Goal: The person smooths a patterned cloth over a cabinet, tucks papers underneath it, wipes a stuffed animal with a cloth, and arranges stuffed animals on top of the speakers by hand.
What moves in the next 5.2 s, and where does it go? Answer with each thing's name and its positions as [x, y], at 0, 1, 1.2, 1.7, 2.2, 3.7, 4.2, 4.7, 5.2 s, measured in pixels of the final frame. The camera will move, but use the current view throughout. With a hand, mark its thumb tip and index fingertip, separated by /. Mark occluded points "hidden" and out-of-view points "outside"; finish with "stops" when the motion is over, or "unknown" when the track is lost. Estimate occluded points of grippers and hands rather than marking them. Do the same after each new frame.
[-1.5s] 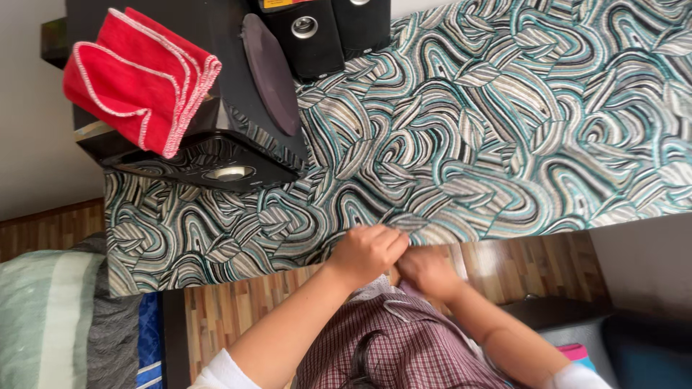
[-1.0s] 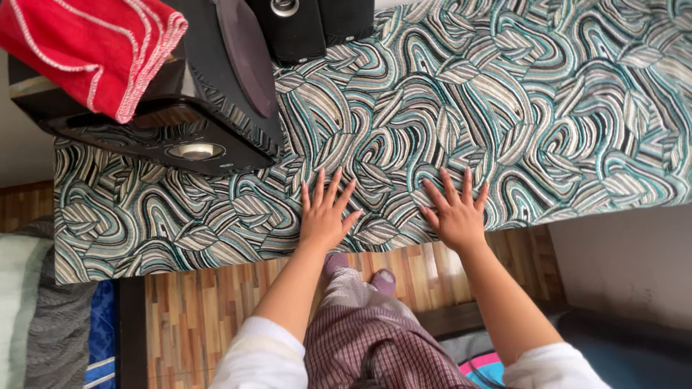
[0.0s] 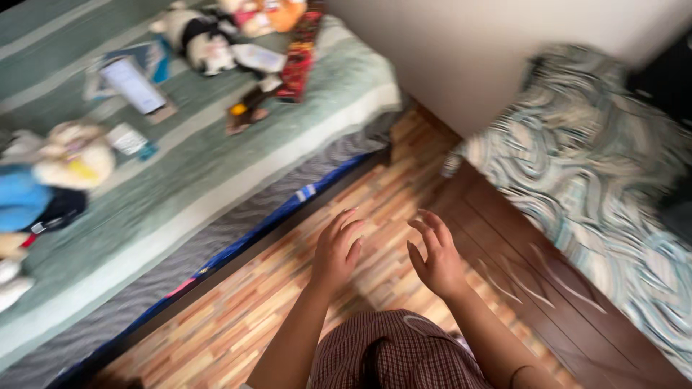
blue folder with stacked papers: [130, 67] [130, 67] [130, 67] [130, 67] [130, 67] [105, 43] [106, 44] [187, 123] [332, 200]
left hand: [361, 242]/[364, 224] [181, 175]/[168, 166] [158, 170]/[139, 160] [91, 172]/[76, 161] [85, 156]/[78, 149] [82, 113]/[79, 109] [38, 117]/[54, 114] [144, 123]/[164, 120] [291, 174]/[303, 161]
right hand: [409, 246]/[412, 224] [258, 122]/[249, 105] [238, 113]/[228, 97] [198, 109]/[195, 99] [210, 93]/[211, 96] [159, 58]/[157, 48] [173, 63]/[176, 51] [262, 155]/[270, 142] [392, 269]/[405, 248]

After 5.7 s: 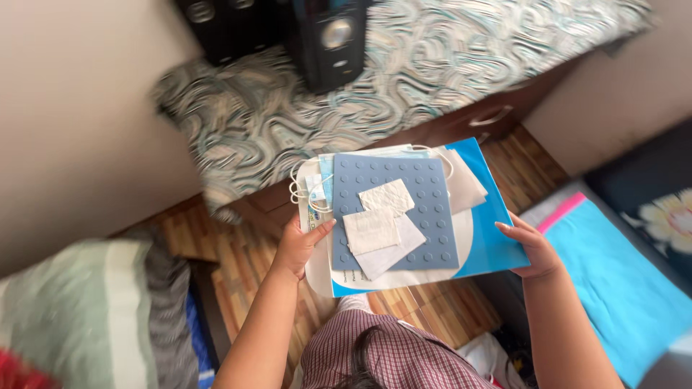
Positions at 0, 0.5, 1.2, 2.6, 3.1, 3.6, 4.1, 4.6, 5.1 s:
teal swirl-patterned cloth: [400, 76] [400, 76] [400, 76] [439, 69] [444, 63] [420, 57] [450, 39] [443, 54] [457, 41]
blue folder with stacked papers: [405, 216] [488, 101] [595, 96] outside outside outside [616, 7] outside outside
left hand: [332, 223]/[328, 208] [404, 140]/[402, 127] [487, 110]/[493, 116] [550, 114]/[555, 112] [562, 67]/[566, 63] outside outside outside outside
right hand: [503, 226]/[483, 208] [566, 189]/[527, 152] [588, 153]/[592, 142] outside outside [683, 82]/[678, 74] [602, 72]/[589, 71] [615, 67]/[606, 63] [630, 65]/[624, 58]

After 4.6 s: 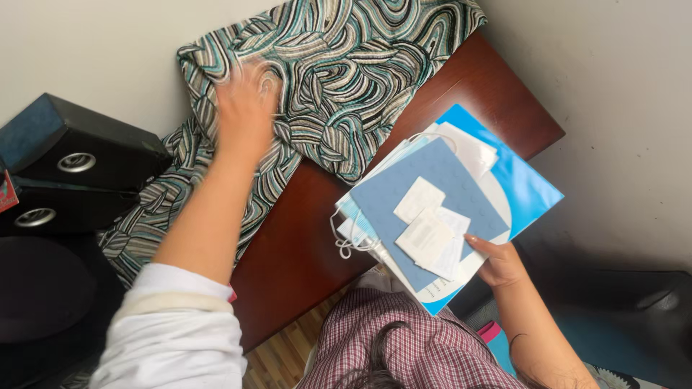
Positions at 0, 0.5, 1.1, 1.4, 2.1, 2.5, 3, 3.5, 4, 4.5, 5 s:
teal swirl-patterned cloth: [270, 151] [284, 134] [307, 137] [306, 135] [248, 183] [283, 161] [280, 164] [257, 152] [257, 166] [259, 192] [259, 187]
blue folder with stacked papers: [441, 207] [468, 206] [442, 158] [438, 148] [427, 176] [427, 176] [427, 176] hidden hidden hidden hidden
left hand: [265, 101]/[268, 81] [267, 68]/[265, 51] outside outside [389, 170]/[398, 147] [266, 181]/[211, 160] [269, 211]/[259, 189] [281, 220]/[285, 196] [293, 226]/[298, 202] [351, 247]/[352, 237] [372, 256]/[364, 256]
right hand: [467, 239]/[464, 214] [488, 235]/[488, 210] [455, 185]/[456, 167] [462, 177]/[458, 174] [436, 145]/[395, 147] [503, 111]/[494, 91] [681, 66]/[667, 50] [500, 153]/[533, 118] [571, 90]/[591, 60] [524, 147]/[539, 140] [541, 146]/[550, 138]

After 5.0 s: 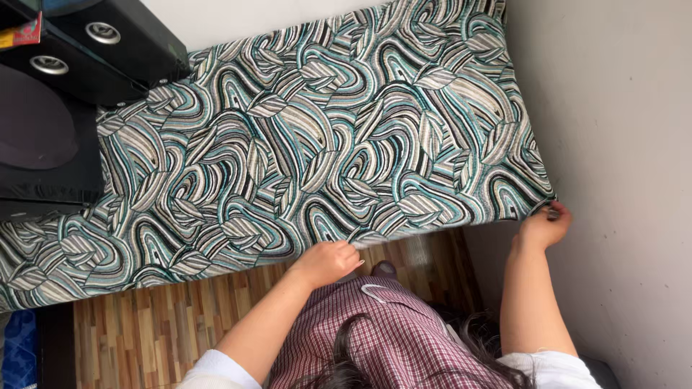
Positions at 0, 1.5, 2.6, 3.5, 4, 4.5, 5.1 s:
left hand: [357, 264]/[349, 262] [347, 211]/[327, 173] [283, 161]/[262, 129] [414, 138]/[407, 95] [419, 213]/[425, 183] [284, 237]/[261, 211] [186, 321]/[162, 297]
right hand: [544, 206]/[555, 200] [531, 138]/[556, 116] [338, 122]/[350, 91] [503, 58]/[524, 32] [549, 139]/[567, 124] [309, 234]/[290, 212] [203, 329]/[178, 311]

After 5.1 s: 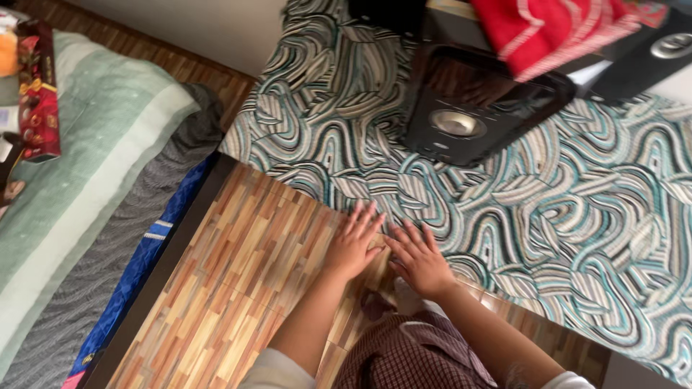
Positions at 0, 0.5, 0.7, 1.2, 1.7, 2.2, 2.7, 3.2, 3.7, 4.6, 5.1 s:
teal swirl-patterned cloth: [519, 211] [519, 211] [519, 211] [389, 123] [389, 141] stops
dark bottle with yellow cap: hidden [23, 160] [23, 160] [23, 160] [23, 160] [23, 160] [23, 160] [23, 160] [23, 160] outside [11, 211]
left hand: [378, 247]/[378, 214] [308, 154]/[294, 125] [302, 137]/[277, 110] [285, 155]/[266, 148] [162, 229]/[141, 211] [57, 385]/[55, 384] outside outside outside outside outside
right hand: [393, 265]/[389, 236] [349, 129]/[370, 101] [343, 78]/[367, 57] [262, 142]/[264, 133] [195, 197]/[172, 183] [85, 325]/[69, 314] [71, 286]/[44, 268] [31, 192]/[7, 172] [46, 170]/[29, 153] [19, 186]/[14, 150] [21, 219]/[43, 183]

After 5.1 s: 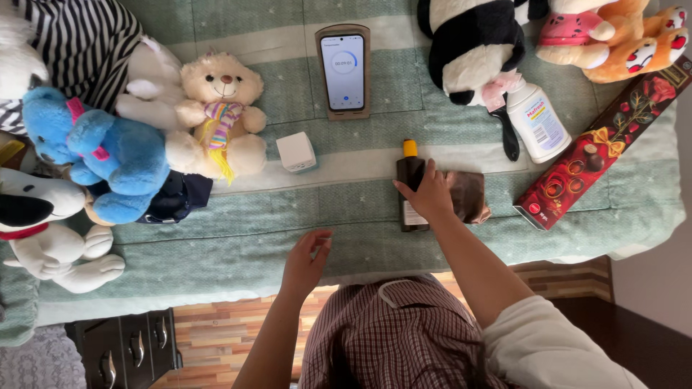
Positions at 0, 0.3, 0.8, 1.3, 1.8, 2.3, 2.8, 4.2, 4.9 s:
dark bottle with yellow cap: [412, 189] [413, 191] [413, 191] [456, 203] [494, 239] [473, 221] [464, 222] stops
small brown rag: [465, 197] [449, 201] [467, 193] [451, 193] stops
large panda plush: [472, 41] [472, 41] [472, 41] [472, 41] [472, 41] [472, 41] [472, 41] [493, 25] [460, 46]
left hand: [328, 242]/[329, 233] [364, 234]/[364, 223] [383, 238]/[382, 227] [354, 257]/[353, 245] [380, 254]/[380, 243] [356, 266]/[355, 254] [369, 253]/[370, 242] [482, 147]/[475, 139] [443, 88]/[409, 96]
right hand: [397, 186]/[436, 161] [447, 195]/[461, 165] [431, 205]/[447, 186] [446, 227]/[475, 190] [467, 247]/[501, 209] [441, 229]/[460, 185] [492, 229]/[498, 212] [502, 105]/[517, 61] [494, 99]/[479, 85]

